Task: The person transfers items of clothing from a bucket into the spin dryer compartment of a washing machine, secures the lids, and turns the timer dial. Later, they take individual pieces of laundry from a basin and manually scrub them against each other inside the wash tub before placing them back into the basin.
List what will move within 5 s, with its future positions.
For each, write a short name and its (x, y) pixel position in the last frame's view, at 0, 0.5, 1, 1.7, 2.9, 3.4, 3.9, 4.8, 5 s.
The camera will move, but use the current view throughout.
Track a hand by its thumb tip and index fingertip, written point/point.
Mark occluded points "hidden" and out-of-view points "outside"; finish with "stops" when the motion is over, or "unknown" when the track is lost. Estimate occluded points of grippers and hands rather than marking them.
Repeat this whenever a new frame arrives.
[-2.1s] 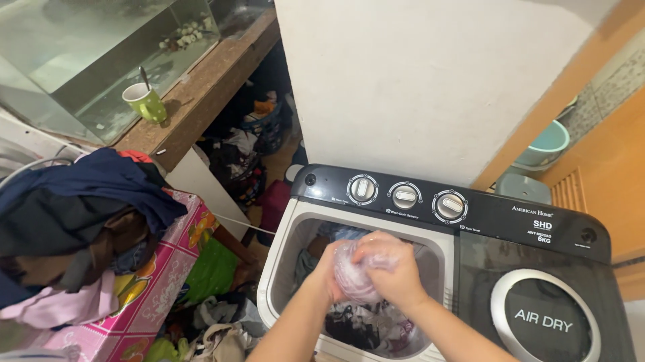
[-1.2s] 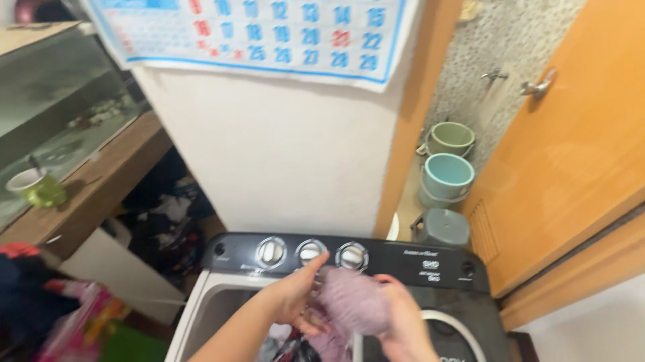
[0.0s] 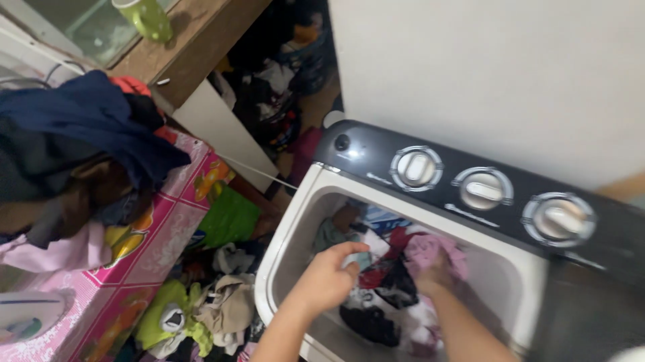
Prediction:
pink garment: (435, 255) (413, 277) (478, 324) (436, 307) outside (443, 301) (421, 289) (377, 343) (486, 310)
left hand: (352, 272)/(362, 256) (364, 311)/(367, 265) outside/(414, 263) (403, 332)/(439, 259) (340, 246)/(320, 238) (416, 293)/(437, 256) (425, 234)/(454, 248) (431, 289)/(417, 283) (498, 266)/(497, 288)
right hand: (410, 275)/(419, 262) (408, 281)/(425, 290) (485, 302)/(485, 302) (462, 279)/(425, 272) (585, 312)/(553, 284) (481, 265)/(449, 256) (424, 298)/(440, 283) outside/(378, 360) (532, 340)/(539, 339)

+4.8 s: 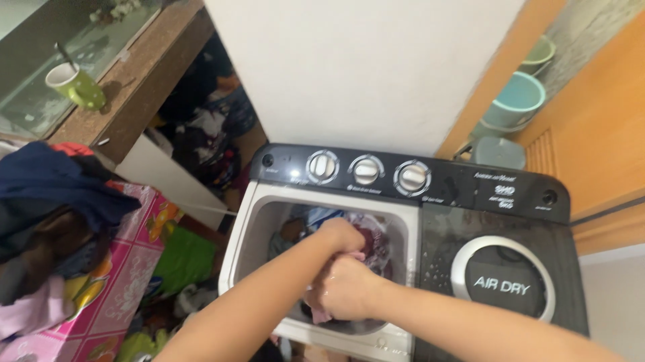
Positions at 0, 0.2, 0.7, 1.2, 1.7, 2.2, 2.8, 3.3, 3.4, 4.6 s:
pink garment: (328, 292) (379, 234) hidden hidden hidden hidden hidden hidden hidden hidden
dusty red garment: (354, 245) (354, 245) (354, 245) (354, 245) (372, 231) (363, 252) (375, 252) (368, 211) (345, 209) (337, 256)
left hand: (360, 245)/(352, 246) (388, 210)/(393, 224) outside/(621, 54) (351, 208)/(347, 211) (288, 278)/(289, 263) (302, 287)/(301, 279) (374, 295)/(347, 225) (322, 202)/(316, 186) (324, 200)/(315, 180) (334, 245)/(321, 224)
right hand: (323, 306)/(326, 296) (392, 233)/(398, 232) (584, 99)/(540, 109) (394, 215)/(377, 223) (370, 240)/(388, 230) (378, 256)/(378, 256) (381, 232)/(393, 227) (447, 211)/(462, 201) (428, 204)/(419, 201) (366, 224)/(340, 233)

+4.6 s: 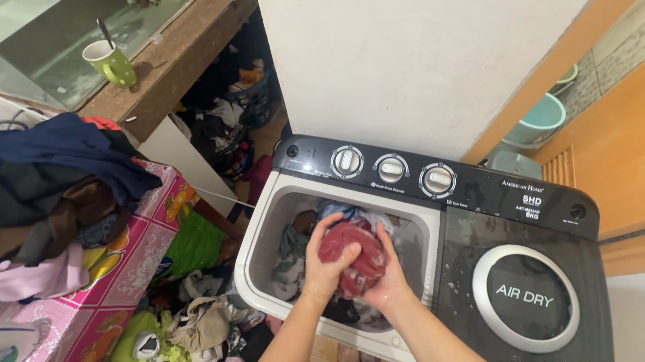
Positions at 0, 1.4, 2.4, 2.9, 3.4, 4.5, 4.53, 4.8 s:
dusty red garment: (353, 256) (378, 250) hidden hidden hidden hidden hidden hidden
maroon and white patterned garment: (370, 262) (370, 262) (370, 262) (377, 255) (389, 244) (429, 195) (424, 201) (383, 231)
left hand: (352, 245)/(339, 224) (391, 206)/(383, 234) (439, 194)/(399, 201) (326, 223)/(326, 215) (318, 239)/(318, 229) (382, 220)/(379, 205) (379, 220)/(376, 203) (373, 249)/(381, 224)
right hand: (382, 229)/(355, 235) (380, 259)/(388, 251) (440, 218)/(426, 213) (390, 247)/(392, 242) (382, 245)/(392, 247) (462, 151)/(447, 160) (466, 150)/(453, 159) (403, 204)/(379, 225)

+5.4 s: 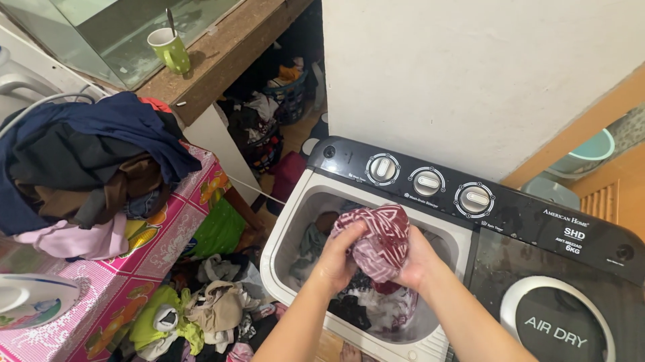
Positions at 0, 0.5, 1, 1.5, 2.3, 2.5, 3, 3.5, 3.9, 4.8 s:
maroon and white patterned garment: (377, 239) (379, 255) (366, 244) (349, 300) outside outside hidden hidden hidden hidden
crimson red garment: (387, 286) (387, 286) (387, 286) (387, 286) (387, 286) (387, 286) (387, 286) (382, 248) (375, 244) (464, 203)
left hand: (359, 225)/(371, 219) (357, 238)/(362, 218) (381, 208)/(394, 225) (408, 247)/(393, 247) outside/(624, 199) outside (421, 202)/(411, 205) (316, 267)/(318, 250) (327, 269)/(321, 248) (384, 228)/(384, 220)
right hand: (385, 215)/(364, 217) (407, 226)/(386, 227) (351, 254)/(359, 243) (347, 298)/(344, 290) outside (634, 164)/(601, 163) (415, 239)/(402, 239) (388, 265)/(409, 240) (378, 243)/(384, 250) (529, 188)/(497, 198)

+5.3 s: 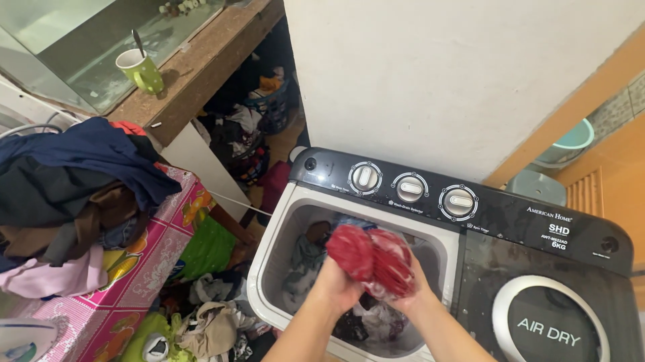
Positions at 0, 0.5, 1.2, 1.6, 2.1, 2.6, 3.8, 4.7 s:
crimson red garment: (371, 258) (356, 254) (343, 265) (350, 257) (350, 253) (344, 284) outside hidden
left hand: (349, 234)/(367, 234) (315, 232)/(354, 235) (329, 252)/(331, 242) (317, 222)/(345, 225) (360, 216)/(374, 223) (390, 237)/(392, 250) outside/(593, 171) (360, 222)/(354, 221)
right hand: (396, 234)/(375, 236) (384, 226)/(358, 232) (382, 244)/(352, 246) (375, 238)/(356, 240) (350, 259)/(348, 235) (353, 308)/(344, 282) outside (368, 259)/(365, 258)

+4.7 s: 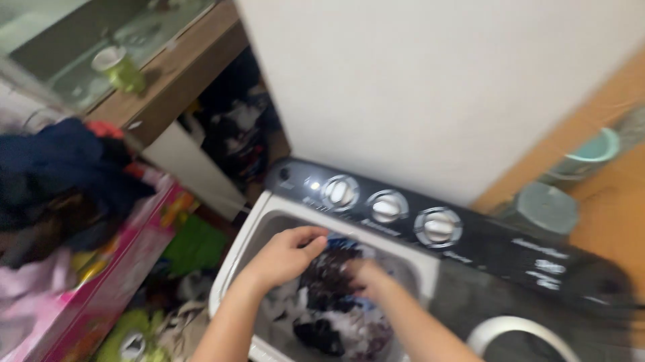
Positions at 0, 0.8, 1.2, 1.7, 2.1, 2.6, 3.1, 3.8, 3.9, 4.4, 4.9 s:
beige garment: hidden (331, 303) (399, 256) (339, 289) (323, 292) (344, 283) (337, 273) (317, 295) (320, 302) (361, 292) outside
left hand: (322, 242)/(321, 238) (308, 304)/(309, 273) (346, 302)/(348, 283) (307, 308)/(331, 270) (280, 257)/(328, 258) (319, 252)/(321, 236) (303, 239)/(335, 235) (356, 267)/(357, 284) (359, 272)/(359, 289) (378, 252)/(364, 272) outside
right hand: (347, 271)/(346, 269) (344, 284)/(343, 286) (461, 260)/(422, 239) (364, 266)/(345, 267) (352, 270)/(326, 270) (384, 249)/(345, 248) (370, 243)/(360, 238) (299, 325)/(312, 319) (305, 336)/(310, 324) (382, 302)/(382, 298) (637, 208)/(613, 201)

